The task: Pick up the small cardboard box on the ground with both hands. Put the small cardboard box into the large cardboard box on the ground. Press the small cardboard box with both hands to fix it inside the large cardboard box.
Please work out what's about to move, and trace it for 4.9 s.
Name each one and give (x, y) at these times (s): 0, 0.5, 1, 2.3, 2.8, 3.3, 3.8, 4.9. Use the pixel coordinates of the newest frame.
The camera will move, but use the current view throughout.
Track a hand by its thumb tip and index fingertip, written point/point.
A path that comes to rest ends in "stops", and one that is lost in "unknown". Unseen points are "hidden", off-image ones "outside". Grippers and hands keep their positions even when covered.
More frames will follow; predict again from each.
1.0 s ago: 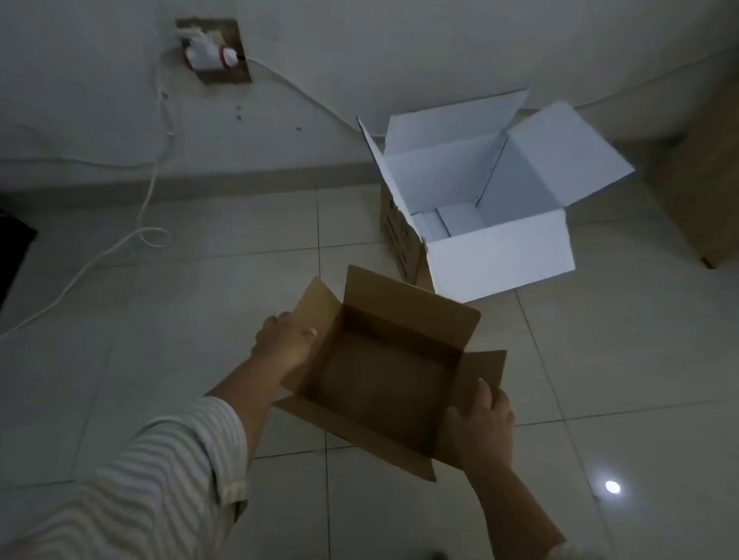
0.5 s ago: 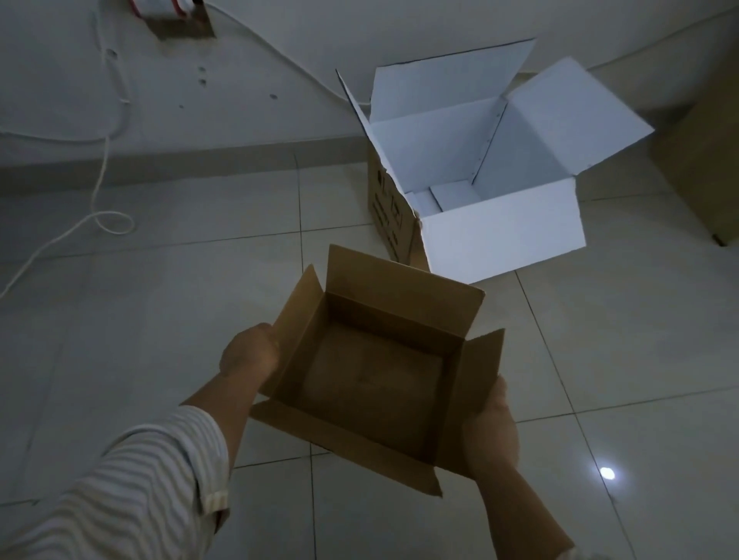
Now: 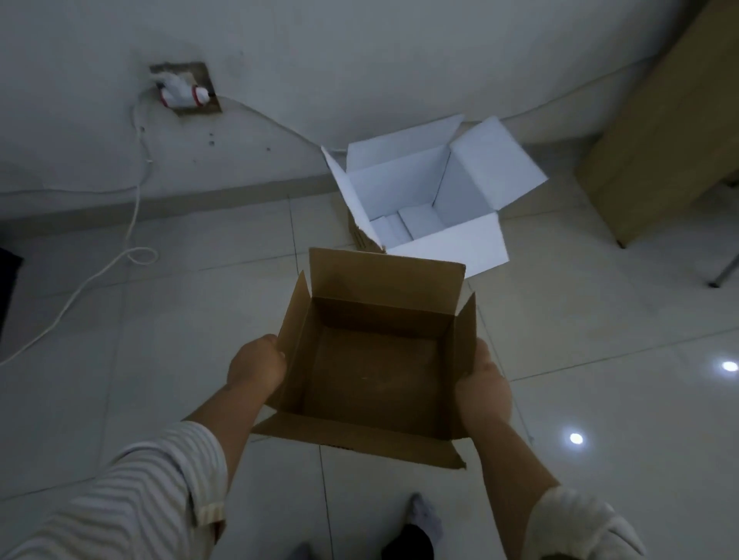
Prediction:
small brown cardboard box: (375, 364) (441, 252) (556, 140) (463, 155) (448, 197) (448, 203) (445, 203) (475, 193)
large white-lined cardboard box: (421, 202) (421, 202) (421, 202) (421, 202) (421, 202) (421, 202) (438, 218) (469, 207)
left hand: (276, 348)/(273, 344) (272, 221)/(273, 229) (409, 160)/(395, 164) (400, 166)/(393, 169) (402, 220)/(397, 217) (451, 233)/(420, 226) (445, 238)/(428, 234) (467, 214)/(451, 223)
right hand: (473, 372)/(469, 344) (623, 259)/(605, 208) (707, 93)/(690, 54) (523, 123)/(511, 108) (494, 184)/(488, 168) (473, 230)/(468, 211) (473, 228)/(471, 222) (494, 217)/(495, 213)

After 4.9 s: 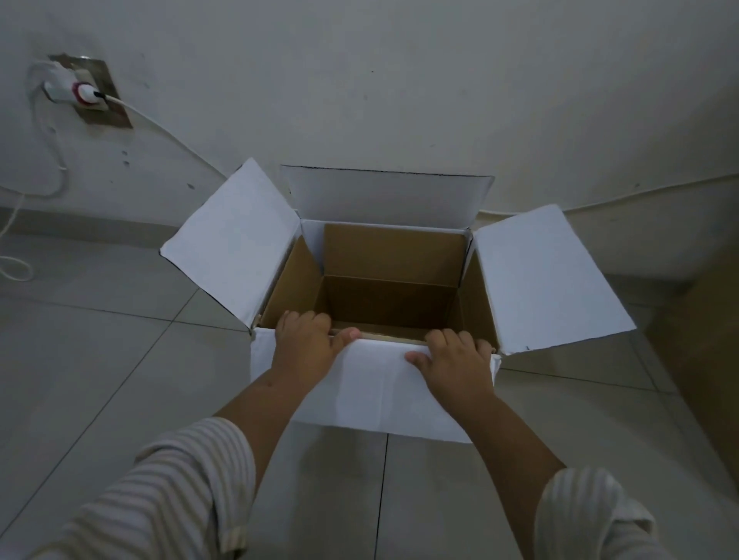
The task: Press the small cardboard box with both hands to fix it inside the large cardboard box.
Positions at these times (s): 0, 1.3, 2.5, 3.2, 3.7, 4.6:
small brown cardboard box: (383, 291) (519, 324) (632, 310) (642, 301) (651, 289) (640, 268)
large white-lined cardboard box: (383, 318) (540, 357) (674, 328) (687, 316) (703, 309) (687, 285)
left hand: (356, 325)/(331, 336) (484, 373)/(462, 365) (605, 366)/(576, 358) (613, 359)/(589, 346) (621, 336)/(594, 329) (609, 310)/(587, 298)
right hand: (410, 348)/(424, 343) (562, 387)/(574, 382) (681, 383)/(685, 376) (689, 375)/(691, 367) (692, 343)/(691, 332) (675, 315)/(677, 306)

